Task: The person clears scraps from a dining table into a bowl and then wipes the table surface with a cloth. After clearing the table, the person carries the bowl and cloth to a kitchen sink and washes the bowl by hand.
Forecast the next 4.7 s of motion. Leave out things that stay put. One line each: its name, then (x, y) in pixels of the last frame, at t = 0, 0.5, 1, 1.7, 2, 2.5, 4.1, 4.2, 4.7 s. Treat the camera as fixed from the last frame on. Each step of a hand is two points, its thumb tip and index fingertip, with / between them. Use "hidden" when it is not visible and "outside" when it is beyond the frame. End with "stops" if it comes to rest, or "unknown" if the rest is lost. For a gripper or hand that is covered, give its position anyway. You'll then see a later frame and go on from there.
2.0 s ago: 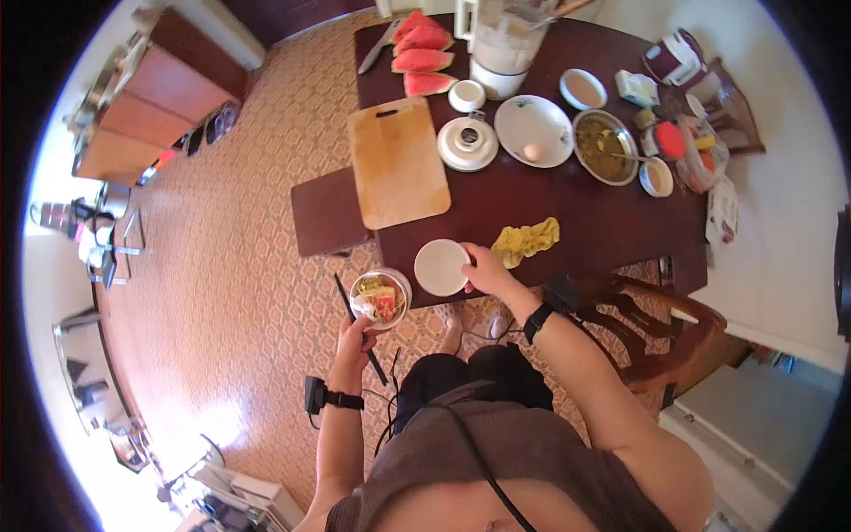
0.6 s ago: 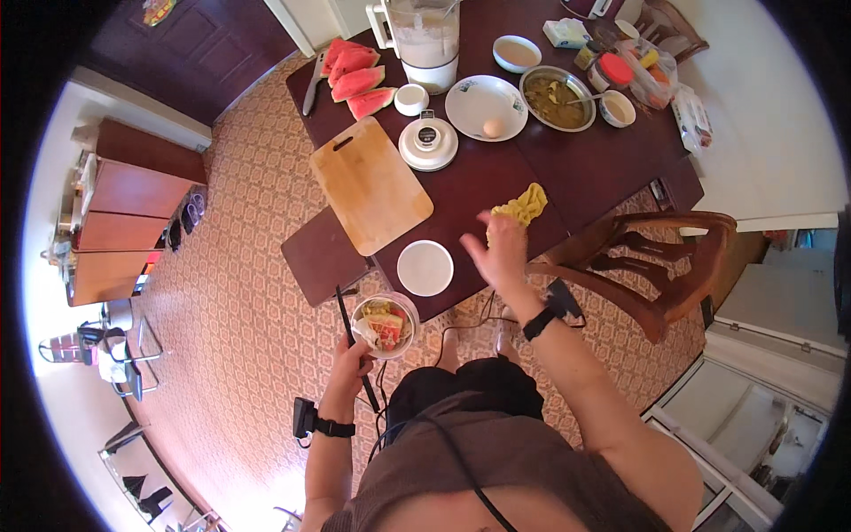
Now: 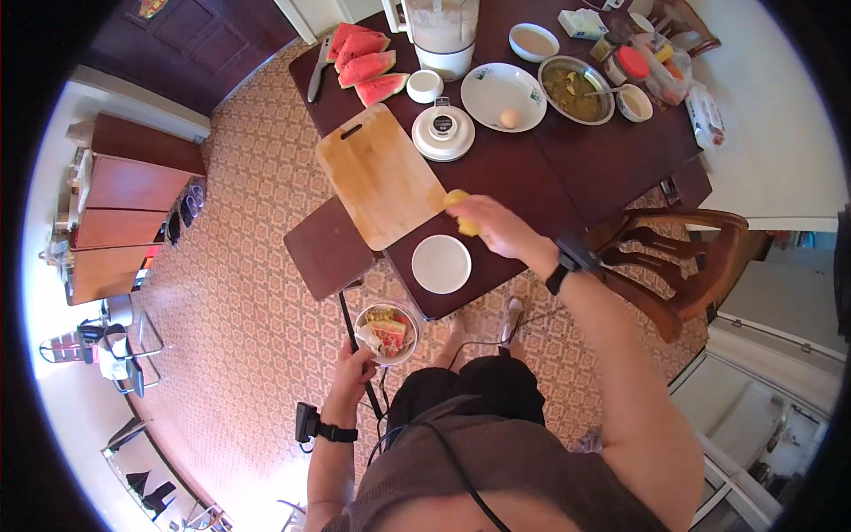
small white ceramic bowl: (386, 334) (383, 331) (371, 323) (381, 323) (380, 325) (382, 324) (397, 324) (397, 324) (412, 329)
white bowl with yellowish inside: (391, 331) (389, 328) (378, 320) (387, 320) (387, 323) (389, 320) (406, 319) (407, 319) (421, 325)
yellow cloth: (461, 211) (563, 208) (577, 242) (585, 255) (587, 245) (580, 247) (590, 243) (589, 243) (599, 240)
pair of black chopsticks: (359, 355) (363, 355) (350, 347) (357, 345) (358, 347) (360, 346) (375, 346) (375, 347) (390, 353)
food scraps and tissue: (383, 334) (382, 332) (368, 324) (379, 323) (379, 326) (380, 324) (395, 325) (395, 325) (410, 330)
left hand: (373, 346)/(369, 334) (371, 347)/(370, 328) (359, 337)/(358, 323) (368, 337)/(367, 322) (369, 339)/(369, 324) (369, 339)/(370, 323) (386, 338)/(387, 319) (386, 338)/(387, 319) (400, 343)/(400, 326)
right hand: (477, 217)/(461, 198) (551, 225)/(548, 206) (581, 226)/(595, 225) (590, 241)/(590, 237) (585, 229)/(589, 228) (579, 235)/(583, 233) (585, 233)/(592, 228) (586, 234)/(594, 228) (595, 230)/(603, 229)

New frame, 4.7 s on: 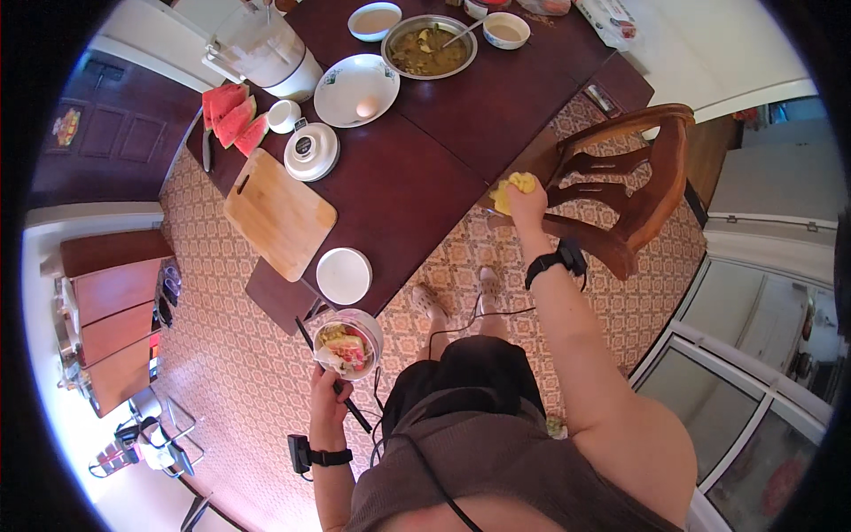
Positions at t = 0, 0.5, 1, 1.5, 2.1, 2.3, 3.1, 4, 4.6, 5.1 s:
plain white bowl: (343, 275) (341, 273) (361, 286) (538, 373) (689, 376) (708, 365) (778, 308) (780, 342) (787, 336) (805, 304)
small white ceramic bowl: (344, 347) (345, 354) (328, 355) (415, 357) (701, 342) (719, 317) (776, 290) (776, 326) (792, 313) (804, 291)
white bowl with yellowish inside: (351, 340) (351, 346) (333, 349) (423, 351) (704, 342) (720, 318) (776, 292) (775, 327) (792, 314) (803, 291)
yellow cloth: (511, 190) (392, 282) (393, 313) (589, 441) (704, 430) (726, 411) (786, 333) (792, 350) (798, 347) (815, 315)
pair of black chopsticks: (331, 375) (335, 384) (313, 383) (374, 376) (681, 345) (714, 314) (776, 279) (779, 310) (794, 303) (804, 283)
food scraps and tissue: (343, 348) (344, 356) (327, 356) (413, 359) (700, 342) (719, 318) (776, 290) (776, 324) (792, 313) (804, 290)
left hand: (336, 363)/(334, 347) (338, 374)/(334, 356) (320, 371)/(316, 357) (391, 370)/(391, 349) (698, 345)/(693, 327) (718, 319)/(717, 308) (779, 286)/(776, 282) (780, 321)/(776, 317) (794, 310)/(792, 306) (805, 288)/(803, 286)
right hand: (507, 181)/(517, 176) (368, 253)/(383, 256) (387, 278)/(386, 254) (552, 376)/(555, 343) (686, 384)/(689, 369) (702, 376)/(703, 366) (772, 316)/(768, 314) (777, 351)/(774, 350) (785, 342)/(782, 341) (804, 311)/(802, 310)

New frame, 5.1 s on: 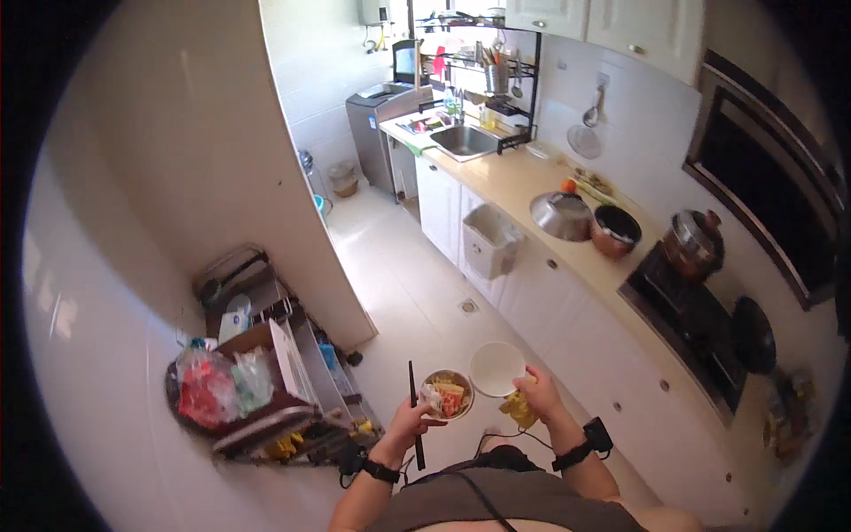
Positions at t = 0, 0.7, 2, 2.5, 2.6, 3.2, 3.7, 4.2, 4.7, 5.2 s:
plain white bowl: (497, 368) (393, 165) (490, 191) (478, 163) stops
small white ceramic bowl: (447, 395) (385, 230) (427, 134) (455, 154) (455, 154) (470, 172) (469, 175) (471, 176) (458, 149) (469, 193)
white bowl with yellowish inside: (449, 395) (387, 232) (428, 137) (454, 155) (452, 155) hidden hidden hidden (461, 150) (461, 150)
yellow cloth: (520, 407) (412, 156) (474, 185) (443, 152) (444, 152) (458, 167) stops
pair of black chopsticks: (416, 415) (364, 242) (415, 132) (425, 137) (427, 138) (438, 144) (452, 152) stops
food scraps and tissue: (445, 396) (384, 232) (426, 134) (455, 154) (455, 154) (469, 172) (468, 175) (471, 177) (458, 150) (467, 193)
left hand: (433, 399)/(433, 393) (375, 233)/(374, 231) (421, 131)/(425, 133) (448, 148)/(453, 151) (448, 147)/(449, 152) (443, 138)/(446, 143) (443, 148)/(448, 150) (421, 133)/(425, 138) (422, 132)/(426, 137) (430, 131)/(435, 135)
right hand: (516, 376)/(517, 366) (408, 162)/(406, 163) (488, 190)/(485, 194) (455, 157)/(460, 160) (454, 158)/(458, 160) (471, 172)/(469, 177) (471, 172)/(476, 177) (481, 173)/(481, 176) (457, 150)/(460, 152) (465, 187)/(471, 199)

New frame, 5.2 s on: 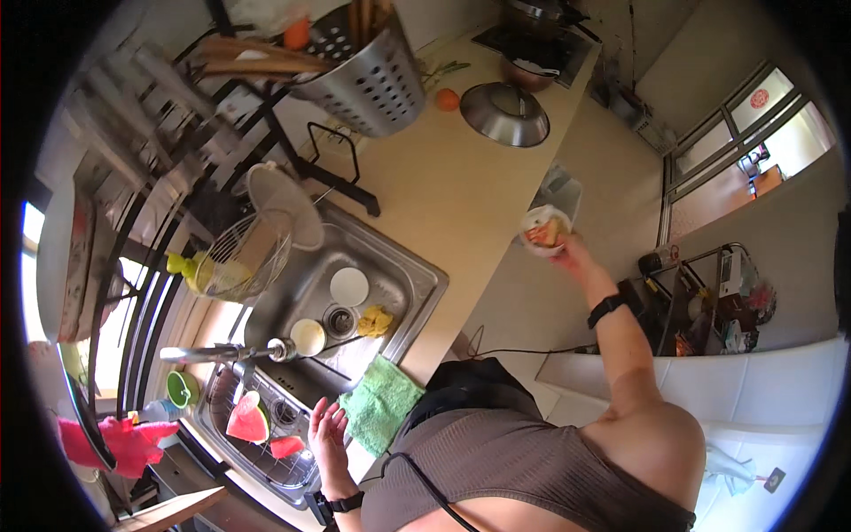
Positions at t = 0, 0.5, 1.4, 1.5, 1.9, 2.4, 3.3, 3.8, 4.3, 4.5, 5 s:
small white ceramic bowl: (545, 230) (561, 201) (541, 193) (541, 195) (355, 312) (316, 333) (317, 330) (323, 317) (318, 339) (331, 352) (322, 348)
yellow cloth: (375, 322) (375, 322) (375, 322) (375, 322) (375, 322) (361, 318) (336, 309) (329, 310) (329, 347) (316, 344) (322, 340)
food scraps and tissue: (544, 233) (554, 208) hidden hidden hidden hidden hidden hidden hidden hidden hidden
left hand: (326, 411)/(322, 398) (362, 388)/(357, 377) (340, 415)/(333, 403) (319, 403)/(309, 393) (244, 382)/(220, 383) (278, 384)/(247, 376) (332, 328)/(331, 322) (322, 326)/(332, 329) (316, 342)/(310, 348) (300, 340)/(312, 331) (292, 339)/(304, 326)
right hand: (555, 230)/(550, 226) (561, 199)/(571, 177) (556, 186)/(554, 172) (554, 191)/(547, 176) (363, 303)/(354, 296) (318, 329)/(314, 329) (339, 309)/(331, 295) (334, 309)/(323, 299) (335, 352)/(318, 345) (317, 346)/(304, 344) (310, 336)/(301, 338)

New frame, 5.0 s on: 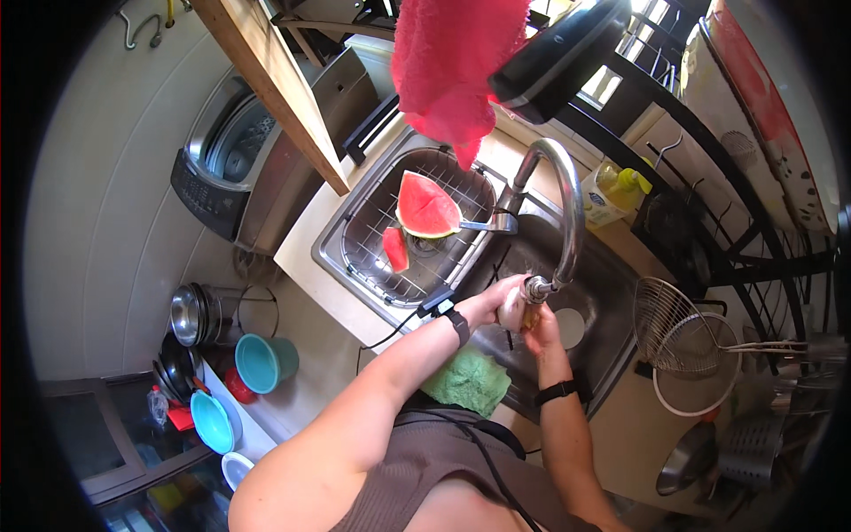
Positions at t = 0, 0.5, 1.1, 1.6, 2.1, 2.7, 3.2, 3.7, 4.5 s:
small white ceramic bowl: (515, 307) (511, 305) (510, 306) (514, 287) (513, 277) (519, 309) (513, 290) (502, 279) (508, 308)
yellow cloth: (529, 317) (524, 321) (539, 316) (517, 279) (525, 284) (538, 312) (536, 312) (534, 311) (509, 321)
left hand: (526, 272)/(539, 288) (517, 273)/(529, 288) (511, 273)/(523, 286) (515, 308)/(522, 289) (523, 278)/(527, 268) (529, 277)/(536, 291) (522, 278)/(526, 279) (517, 270)/(498, 260) (517, 280)/(527, 288)
right hand: (531, 296)/(526, 283) (530, 295)/(516, 290) (539, 295)/(527, 288) (507, 299)/(513, 280) (527, 292)/(528, 282) (535, 296)/(533, 287) (512, 295)/(517, 282) (529, 301)/(529, 294) (514, 305)/(517, 291)

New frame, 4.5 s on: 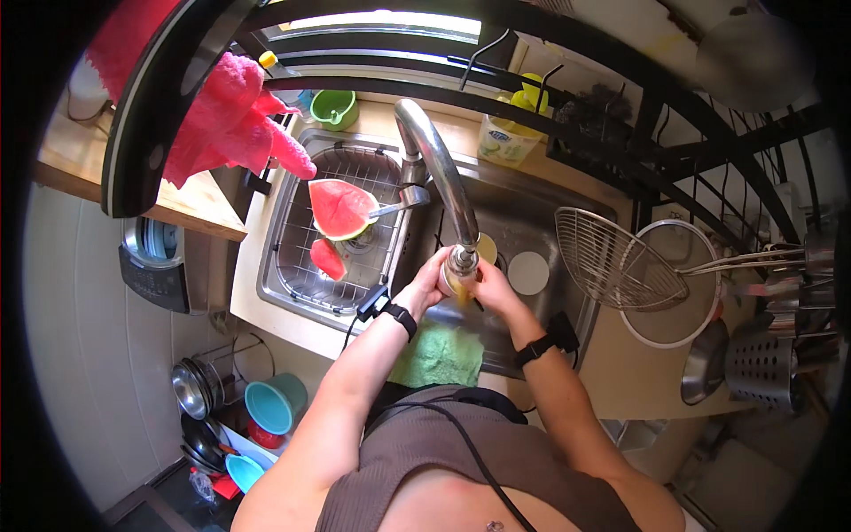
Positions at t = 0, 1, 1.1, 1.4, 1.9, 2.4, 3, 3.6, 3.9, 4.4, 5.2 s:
small white ceramic bowl: (455, 275) (461, 283) (461, 283) (463, 285) (451, 269) (475, 266) (465, 269) (454, 270) (454, 251) (467, 309) hidden
yellow cloth: (461, 287) (478, 273) (478, 273) (483, 269) (467, 253) (488, 265) (485, 263) (469, 244) (487, 265) stops
left hand: (453, 244)/(466, 248) (456, 242)/(466, 246) (457, 243)/(467, 249) (462, 249)/(474, 261) (458, 246)/(466, 244) (466, 245)/(479, 244) (471, 247)/(478, 248) (459, 263)/(461, 245) (448, 238)/(451, 232) (447, 275)/(446, 272) (409, 311)/(422, 300)
right hand: (457, 271)/(457, 256) (446, 282)/(444, 268) (445, 284)/(443, 270) (473, 263)/(475, 256) (459, 270)/(462, 257) (487, 232)/(481, 230) (488, 260)/(493, 242) (472, 275)/(466, 264) (495, 271)/(494, 252) (500, 302)/(492, 307) unknown

